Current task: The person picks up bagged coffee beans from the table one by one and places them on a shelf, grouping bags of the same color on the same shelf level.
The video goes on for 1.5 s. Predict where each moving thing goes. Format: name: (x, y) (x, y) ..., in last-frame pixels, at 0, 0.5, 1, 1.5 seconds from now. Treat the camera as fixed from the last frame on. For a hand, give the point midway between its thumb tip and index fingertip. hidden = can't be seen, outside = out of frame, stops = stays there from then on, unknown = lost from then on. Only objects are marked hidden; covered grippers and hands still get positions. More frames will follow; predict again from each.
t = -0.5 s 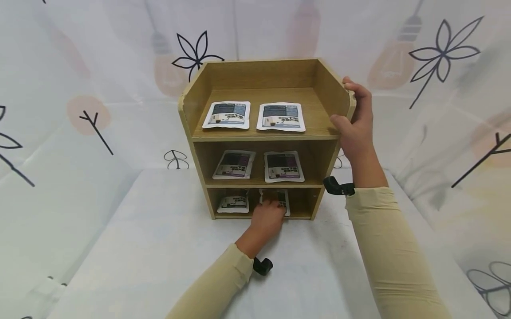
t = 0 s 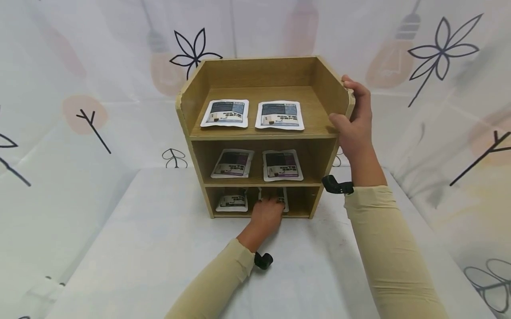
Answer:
left hand: (288, 212) (287, 212) (279, 211) (261, 204)
right hand: (346, 100) (346, 99) (351, 100) (347, 122)

